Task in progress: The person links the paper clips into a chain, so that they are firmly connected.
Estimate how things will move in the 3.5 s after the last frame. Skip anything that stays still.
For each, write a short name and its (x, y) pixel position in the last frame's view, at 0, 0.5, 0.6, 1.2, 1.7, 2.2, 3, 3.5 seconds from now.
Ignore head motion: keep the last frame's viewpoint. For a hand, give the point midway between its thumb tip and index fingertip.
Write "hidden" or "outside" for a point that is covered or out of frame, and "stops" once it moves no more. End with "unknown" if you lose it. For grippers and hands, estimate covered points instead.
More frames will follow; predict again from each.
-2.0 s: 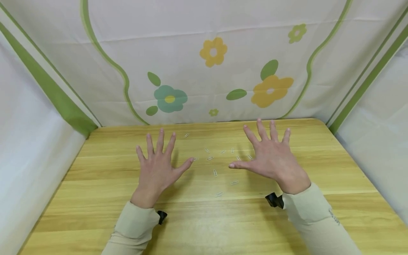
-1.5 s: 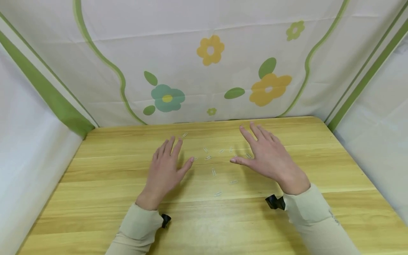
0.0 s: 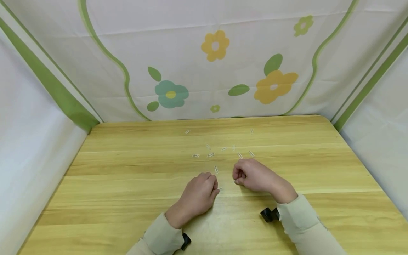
white paper clip: (221, 189) (216, 163) (215, 160) (216, 152) (216, 150) (219, 151) stops
white paper clip: (236, 181) (229, 170) (227, 167) (225, 149) (224, 148) (224, 147) (224, 155) (222, 153)
left hand: (217, 193) (215, 168) (214, 164) (215, 156) (215, 154) (217, 155) (221, 158) (220, 158)
right hand: (236, 182) (229, 172) (228, 168) (225, 151) (224, 148) (225, 147) (223, 153) (222, 154)

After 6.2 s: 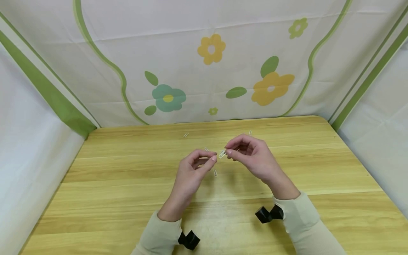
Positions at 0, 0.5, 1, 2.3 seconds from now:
white paper clip: (221, 155) (214, 159) (206, 160) (206, 163)
white paper clip: (224, 152) (217, 154) (206, 150) (207, 151)
white paper clip: (215, 173) (215, 173) hidden (214, 158)
left hand: (217, 158) (216, 160) (207, 155) (208, 157)
right hand: (227, 151) (223, 155) (215, 174) (217, 158)

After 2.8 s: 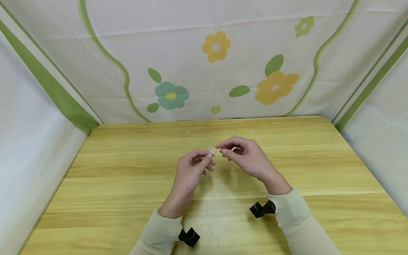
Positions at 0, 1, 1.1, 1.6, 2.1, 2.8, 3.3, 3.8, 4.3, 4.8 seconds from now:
white paper clip: (221, 151) (218, 152) (218, 152) (219, 152) (217, 154) (216, 154) (219, 152) (218, 153) (210, 149) (205, 146)
left hand: (213, 157) (215, 161) (215, 161) (216, 161) (215, 161) (213, 159) (212, 158) (217, 156) (211, 155) (205, 152)
right hand: (220, 150) (218, 150) (218, 150) (218, 151) (217, 153) (218, 156) (222, 152) (220, 155) (234, 150) (241, 156)

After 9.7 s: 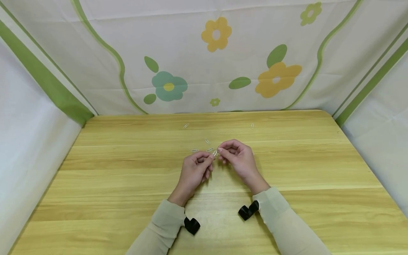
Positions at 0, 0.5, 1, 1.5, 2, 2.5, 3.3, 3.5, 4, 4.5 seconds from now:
white paper clip: (217, 152) (215, 151) (214, 151) (212, 154) (212, 155) (217, 148) (217, 153) (215, 151) (207, 147) (205, 145)
left hand: (215, 159) (212, 156) (210, 154) (210, 154) (210, 153) (210, 153) (217, 157) (214, 155) (206, 151) (204, 150)
right hand: (219, 150) (215, 152) (217, 152) (221, 148) (214, 157) (220, 148) (219, 154) (222, 150) (258, 136) (259, 148)

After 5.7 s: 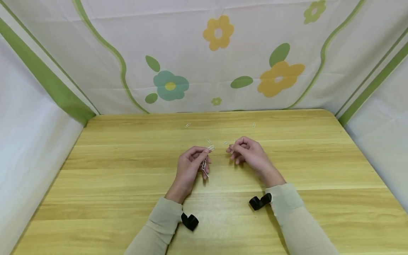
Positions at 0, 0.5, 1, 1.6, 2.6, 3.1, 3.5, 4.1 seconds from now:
white paper clip: (210, 147) (212, 149) (213, 150) (213, 150) (215, 151) (215, 151) (216, 152) (216, 155)
white paper clip: (232, 149) (231, 149) (230, 149) (226, 148) (229, 148) (226, 147) (223, 149) (220, 152)
left hand: (209, 151) (211, 153) (211, 154) (212, 153) (214, 155) stops
right hand: (232, 148) (230, 149) (229, 148) (227, 147) (231, 148) (227, 147) (224, 150) (221, 153)

